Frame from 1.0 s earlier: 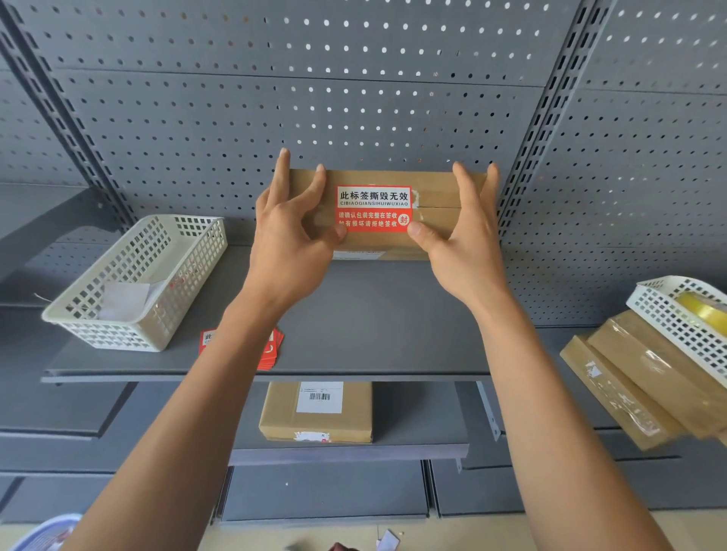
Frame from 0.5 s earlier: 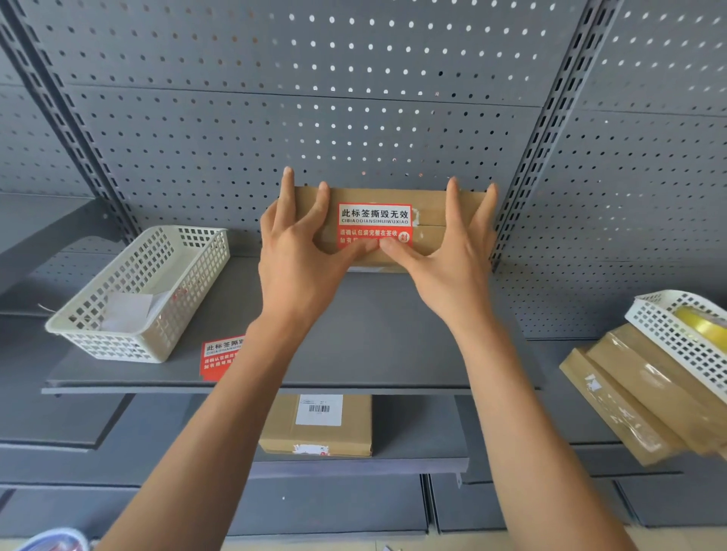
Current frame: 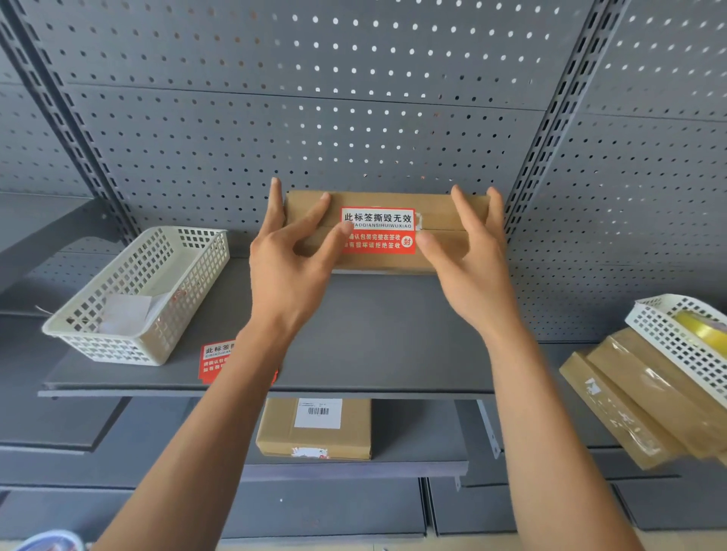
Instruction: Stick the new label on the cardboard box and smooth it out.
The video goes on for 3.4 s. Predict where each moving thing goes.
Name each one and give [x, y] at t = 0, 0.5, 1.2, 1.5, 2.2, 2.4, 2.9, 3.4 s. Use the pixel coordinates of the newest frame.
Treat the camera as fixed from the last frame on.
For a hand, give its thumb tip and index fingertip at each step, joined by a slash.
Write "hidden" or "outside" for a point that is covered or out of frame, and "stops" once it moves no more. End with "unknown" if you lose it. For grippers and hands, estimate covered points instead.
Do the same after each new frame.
brown cardboard box with red label: [386, 232] [381, 232] [386, 250] [383, 254] [370, 280] [363, 289] [369, 308] [372, 310]
left hand: [346, 226]/[327, 197] [343, 213]/[323, 195] [349, 215]/[301, 189] [332, 223]/[303, 198] [293, 269]/[293, 239] [286, 286]/[288, 260] [302, 345]/[304, 323] [303, 349]/[309, 330]
right hand: [420, 233]/[454, 188] [405, 211]/[444, 188] [387, 215]/[441, 214] [413, 224]/[443, 220] [430, 274]/[439, 254] [425, 293]/[432, 273] [429, 347]/[435, 330] [438, 357]/[440, 338]

